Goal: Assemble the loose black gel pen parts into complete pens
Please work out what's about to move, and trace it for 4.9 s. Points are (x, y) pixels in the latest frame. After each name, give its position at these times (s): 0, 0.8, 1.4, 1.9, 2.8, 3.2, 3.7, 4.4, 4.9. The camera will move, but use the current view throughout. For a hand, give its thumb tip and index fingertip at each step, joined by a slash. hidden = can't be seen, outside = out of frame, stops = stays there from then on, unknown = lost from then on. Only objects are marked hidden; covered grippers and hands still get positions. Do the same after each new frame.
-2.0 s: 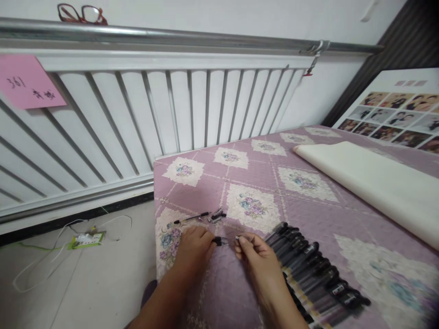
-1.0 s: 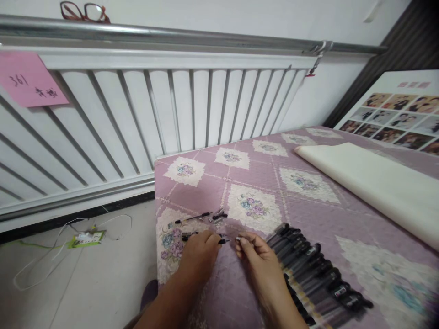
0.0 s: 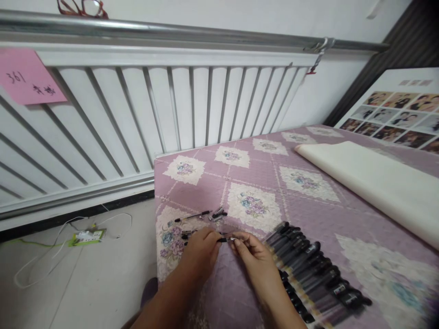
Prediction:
black gel pen: (207, 240) (207, 242) (209, 244) (210, 244) (216, 243) stops
right hand: (234, 238)/(230, 235) (233, 243)/(228, 239) (230, 246)/(226, 246) (228, 246)/(224, 241) (235, 241)/(243, 261) (239, 239)/(237, 239) (237, 241)/(237, 251) (234, 242)/(234, 248) (235, 242)/(238, 255)

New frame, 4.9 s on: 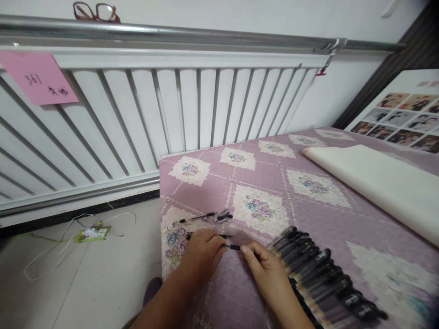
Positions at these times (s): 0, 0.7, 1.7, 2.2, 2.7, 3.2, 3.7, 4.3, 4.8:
black gel pen: (219, 245) (184, 221) (206, 240) (216, 239) (218, 241) (221, 241) (282, 251) (325, 276) hidden
clear pen cap with black clip: hidden hidden (227, 234) (260, 239) (250, 242) (247, 243) (305, 243) (346, 264) hidden
left hand: (222, 245)/(226, 244) (191, 219)/(194, 218) (215, 238)/(220, 236) (226, 241)/(230, 241) (226, 244)/(229, 243) (227, 244)/(230, 241) (219, 243)/(223, 234) (222, 243)/(226, 237) (203, 224)/(207, 219)
right hand: (241, 245)/(244, 260) (240, 247)/(237, 250) (233, 244)/(231, 233) (259, 237)/(257, 231) (248, 243)/(247, 234) (243, 243)/(242, 234) (308, 241)/(310, 232) (347, 257)/(347, 252) (339, 254)/(336, 248)

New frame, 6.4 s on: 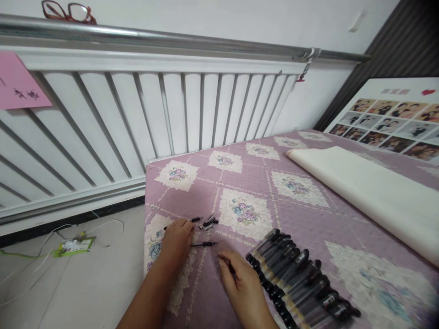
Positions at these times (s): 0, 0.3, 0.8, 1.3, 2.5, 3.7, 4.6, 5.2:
silver pen tip cone: hidden (202, 231) (218, 251) (229, 246) (227, 246) (222, 250) stops
left hand: (191, 229)/(193, 231) (199, 232)/(203, 225) (213, 250)/(220, 241) (204, 238)/(207, 234) (207, 244)/(215, 241) (209, 247)/(217, 247) (213, 250)/(218, 250) (212, 250)/(217, 248)
right hand: (222, 260)/(214, 258) (223, 255)/(217, 253) (217, 250)/(214, 252) (230, 243)/(228, 246) (227, 246)/(226, 243) (225, 252)/(219, 251) stops

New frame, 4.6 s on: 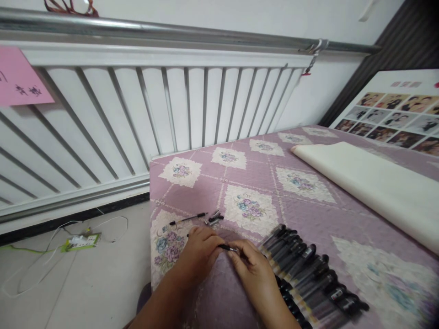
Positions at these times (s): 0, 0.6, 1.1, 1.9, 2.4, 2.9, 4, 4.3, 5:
black gel pen: (211, 242) (209, 242) (210, 243) (210, 243) (210, 243) (195, 229) (187, 218) (192, 218) (209, 232)
left hand: (220, 245)/(225, 245) (220, 245)/(224, 243) (220, 245)/(225, 244) (221, 246)/(225, 244) (221, 247)/(225, 246) (203, 227)/(207, 223) (194, 214)/(198, 208) (201, 216)/(205, 210) (210, 232)/(217, 232)
right hand: (230, 250)/(226, 248) (230, 249)/(227, 246) (231, 249)/(228, 250) (231, 248)/(229, 253) (230, 249)/(227, 247) (237, 246)/(232, 244) (224, 257)/(217, 258) (223, 257)/(216, 258) (222, 260)/(217, 262)

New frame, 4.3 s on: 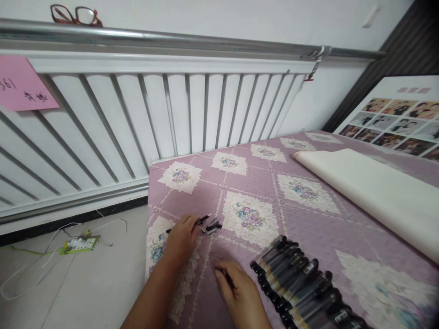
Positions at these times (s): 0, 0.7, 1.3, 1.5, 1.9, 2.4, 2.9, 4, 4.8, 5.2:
black gel pen: (188, 226) (205, 242) (203, 240) (204, 241) (201, 249) (207, 249) (213, 254) (227, 250) (304, 271) (299, 275)
clear pen cap with black clip: (214, 228) (214, 228) (215, 236) (215, 237) (227, 246) (251, 250) (242, 252) (245, 252) (322, 260) (316, 262)
left hand: (197, 224)/(202, 218) (206, 241)/(214, 242) (207, 240)/(211, 239) (206, 241)/(211, 240) (217, 248)/(220, 248) (220, 248)/(226, 247) (222, 255)/(224, 260) (216, 248)/(220, 252) (215, 246)/(219, 245) (215, 246)/(218, 246)
right hand: (218, 270)/(212, 270) (217, 273)/(212, 274) (218, 274)/(212, 277) (217, 272)/(211, 274) (230, 254)/(231, 242) (252, 250)/(251, 242) (240, 253)/(239, 243) (244, 252)/(244, 241) (320, 259)/(330, 249) (314, 258)/(318, 248)

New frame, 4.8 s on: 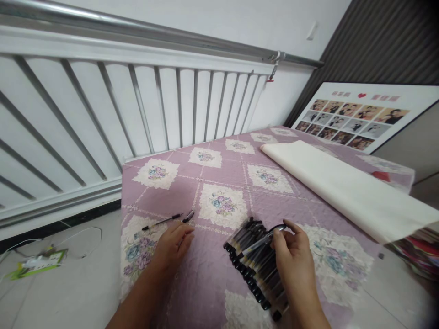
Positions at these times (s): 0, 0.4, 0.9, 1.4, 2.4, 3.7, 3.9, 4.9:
black gel pen: (162, 222) (162, 222) (162, 222) (165, 219) (184, 243) (183, 235) (183, 238) (186, 239)
left hand: (190, 233)/(195, 232) (191, 232)/(194, 232) (169, 219)/(170, 210) (169, 219)/(173, 216) (200, 239)/(206, 241) (191, 240)/(196, 234) (191, 242)/(197, 236) (193, 244)/(198, 242)
right hand: (274, 228)/(283, 220) (271, 229)/(275, 220) (260, 230)/(260, 223) (218, 246)/(212, 241) (204, 243)/(198, 235) (209, 239)/(203, 235) (208, 242)/(200, 239) (206, 245)/(202, 246)

